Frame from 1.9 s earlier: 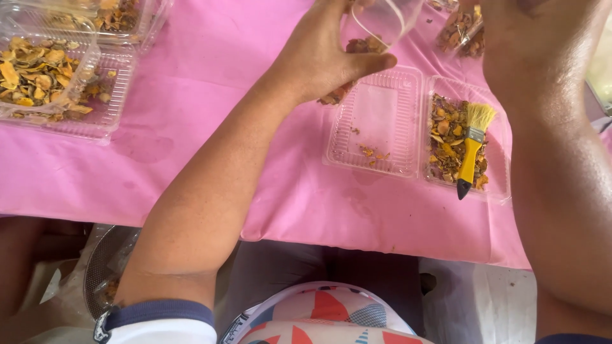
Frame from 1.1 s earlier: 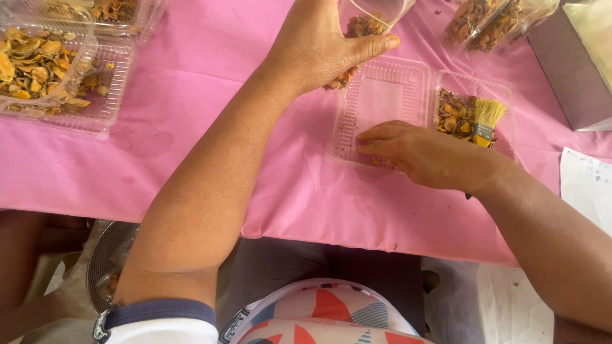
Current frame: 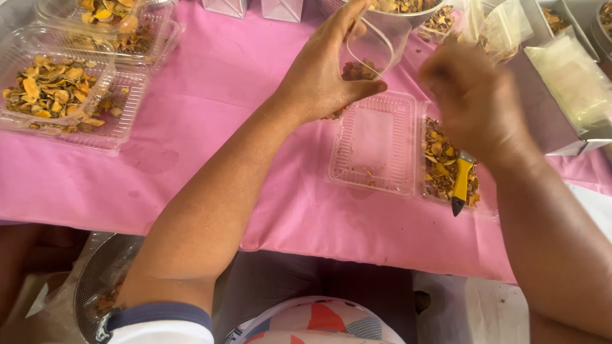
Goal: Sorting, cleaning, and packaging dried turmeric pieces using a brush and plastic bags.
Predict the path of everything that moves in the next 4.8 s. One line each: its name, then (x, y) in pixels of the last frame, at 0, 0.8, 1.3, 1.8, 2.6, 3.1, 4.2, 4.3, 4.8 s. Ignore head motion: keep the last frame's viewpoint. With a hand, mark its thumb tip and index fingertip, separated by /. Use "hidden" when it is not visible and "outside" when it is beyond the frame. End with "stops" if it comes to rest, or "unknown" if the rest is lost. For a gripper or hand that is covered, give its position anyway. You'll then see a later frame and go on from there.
clear zip bag of dried turmeric: (365, 63) (395, 60) (410, 59) (406, 58) (472, 24) (435, 39) (437, 64) (450, 57) (466, 56)
left hand: (385, 90)/outside (378, 43)/(370, 3) (367, 29)/(377, 19) (386, 79)/(401, 64) (382, 80)/(381, 59) (385, 88)/(367, 76) (405, 118)/(411, 88) (405, 110)/(411, 88) (401, 97)/(409, 68)
right hand: (432, 86)/(419, 84) (430, 8)/outside (434, 32)/(404, 49) (464, 18)/(420, 14) outside (506, 8)/outside (430, 52)/(438, 36) (452, 36)/(464, 27) (502, 33)/(510, 42)

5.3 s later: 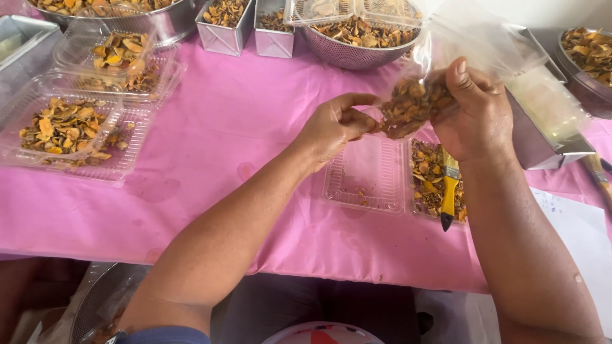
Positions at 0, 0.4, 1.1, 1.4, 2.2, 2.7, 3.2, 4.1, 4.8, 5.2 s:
clear zip bag of dried turmeric: (430, 88) (423, 90) (406, 100) (389, 113) (382, 120) (395, 117) (393, 125) (399, 132) (403, 124) (403, 125)
left hand: (372, 127)/(378, 98) (376, 122)/(382, 100) (378, 117)/(371, 102) (374, 102)/(377, 93) (377, 103)/(373, 95) (411, 86)/(409, 78) (411, 93)/(410, 86) (414, 105)/(413, 98) (407, 92)/(409, 84) (404, 88)/(402, 83)
right hand: (459, 66)/(435, 82) (435, 85)/(435, 76) (414, 92)/(409, 85) (416, 85)/(381, 95) (382, 113)/(389, 107) (434, 90)/(430, 81) (419, 97)/(420, 92) (417, 106)/(419, 95) (436, 104)/(438, 89) (436, 104)/(437, 91)

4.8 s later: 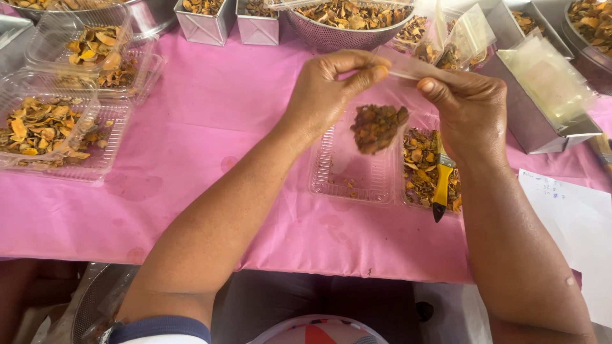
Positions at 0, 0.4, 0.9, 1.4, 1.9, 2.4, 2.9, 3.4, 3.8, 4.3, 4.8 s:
clear zip bag of dried turmeric: (384, 111) (384, 111) (385, 120) (382, 114) (380, 110) (379, 111) (383, 114) (378, 106) (395, 95) (385, 99) (395, 97)
left hand: (385, 75)/(388, 66) (382, 71)/(381, 66) (384, 76)/(383, 75) (378, 68)/(378, 68) (371, 60)/(369, 64) (375, 60)/(373, 63) (378, 72)/(376, 67) (361, 61)/(369, 64) (370, 82)/(377, 71) (365, 70)/(371, 71) (372, 76)/(381, 73)
right hand: (418, 87)/(421, 71) (418, 87)/(419, 74) (404, 93)/(412, 81) (427, 84)/(411, 68) (428, 81)/(413, 71) (430, 77)/(416, 72) (422, 87)/(418, 76) (398, 102)/(386, 95) (439, 74)/(408, 90) (425, 79)/(396, 84) (438, 69)/(417, 83)

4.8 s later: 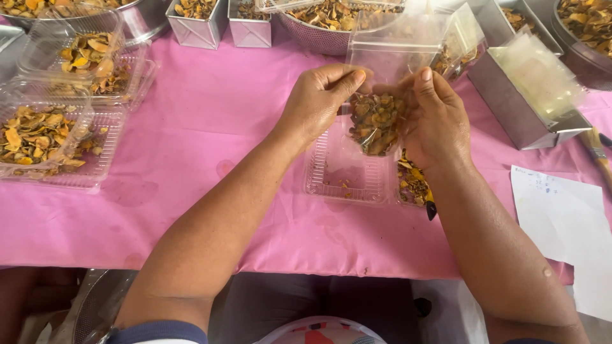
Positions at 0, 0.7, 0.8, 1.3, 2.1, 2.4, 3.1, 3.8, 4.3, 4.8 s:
clear zip bag of dried turmeric: (384, 97) (382, 114) (383, 112) (525, 85) (469, 91) (457, 92) (450, 97) (464, 84) stops
yellow paintbrush with black tip: (429, 199) (429, 199) (429, 199) (429, 199) (429, 199) (429, 199) (429, 199) (429, 199) (425, 118) (416, 111)
open clear clamshell container with turmeric bits: (391, 161) (391, 161) (391, 161) (391, 161) (391, 161) (385, 157) (356, 163) stops
left hand: (362, 76)/(371, 73) (366, 76)/(375, 83) (367, 77)/(379, 87) (392, 118)/(398, 122) (392, 200)/(407, 213) (383, 209)/(401, 217) (349, 216)/(366, 207) (350, 221)/(372, 215) (357, 211)/(378, 208) (359, 209)/(375, 209)
right hand: (427, 68)/(406, 83) (434, 64)/(409, 79) (433, 65)/(410, 90) (592, 49)/(575, 47) (485, 85)/(492, 88) (469, 89)/(483, 83) (465, 94)/(480, 89) (434, 173)/(397, 167) (423, 140)/(423, 127) (412, 108)/(418, 109)

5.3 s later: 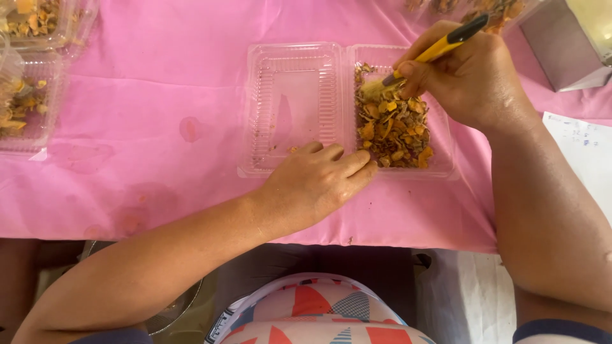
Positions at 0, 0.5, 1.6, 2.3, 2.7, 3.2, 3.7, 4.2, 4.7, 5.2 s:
yellow paintbrush with black tip: (428, 55) (472, 28) (440, 39) outside (425, 24) (421, 12) outside outside outside outside
small dried turmeric slice: hidden hidden hidden (342, 64) (332, 60) (335, 71) (308, 83) (286, 92) stops
elongated dried turmeric slice: hidden hidden hidden hidden (377, 128) (377, 128) (377, 128) (377, 91) (376, 49) (365, 42)
left hand: (343, 169)/(368, 166) (366, 121)/(363, 135) (371, 83)/(365, 105) (340, 46)/(345, 43) (323, 35)/(324, 36) (322, 57)/(322, 51) (317, 100)/(315, 95) (370, 136)/(376, 145) (375, 51)/(376, 35) (354, 41)/(361, 5)
right hand: (401, 62)/(409, 63) (440, 22)/(443, 34) (419, 41)/(423, 39) (395, 7)/(395, 9) (442, 21)/(427, 40) (415, 11)/(415, 18) outside outside/(460, 1) outside outside

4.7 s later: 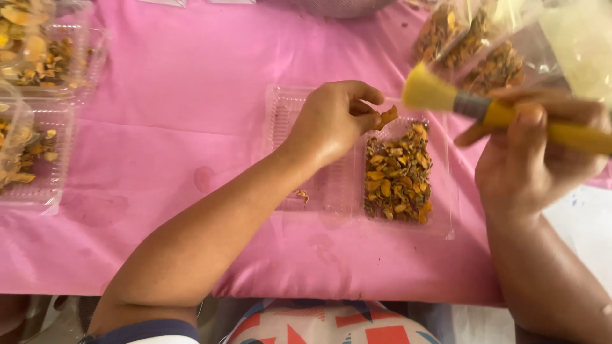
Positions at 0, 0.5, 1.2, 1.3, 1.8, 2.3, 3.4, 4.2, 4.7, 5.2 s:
yellow paintbrush with black tip: (516, 118) (495, 94) (494, 88) (491, 88) (486, 92) (420, 128) (487, 100) (468, 107) (467, 105) (495, 124)
elongated dried turmeric slice: (386, 118) (376, 111) (309, 141) (309, 141) (309, 141) (309, 141) (309, 141) (309, 141) (309, 141) hidden
left hand: (386, 122)/(387, 103) (367, 111)/(375, 79) (387, 170)/(388, 172) (376, 169)/(387, 176) (366, 162)/(376, 171) (337, 174)/(343, 190) (304, 128)/(319, 122) (322, 134)/(314, 155) (343, 164)/(351, 180) (373, 141)/(380, 140)
right hand: (520, 107)/(514, 111) (510, 79)/(510, 95) (511, 70)/(514, 74) (508, 71)/(512, 72) (492, 74)/(493, 86) (405, 121)/(404, 121) (499, 85)/(494, 97) (477, 90)/(479, 98) (477, 89)/(481, 101) (501, 109)/(496, 116)

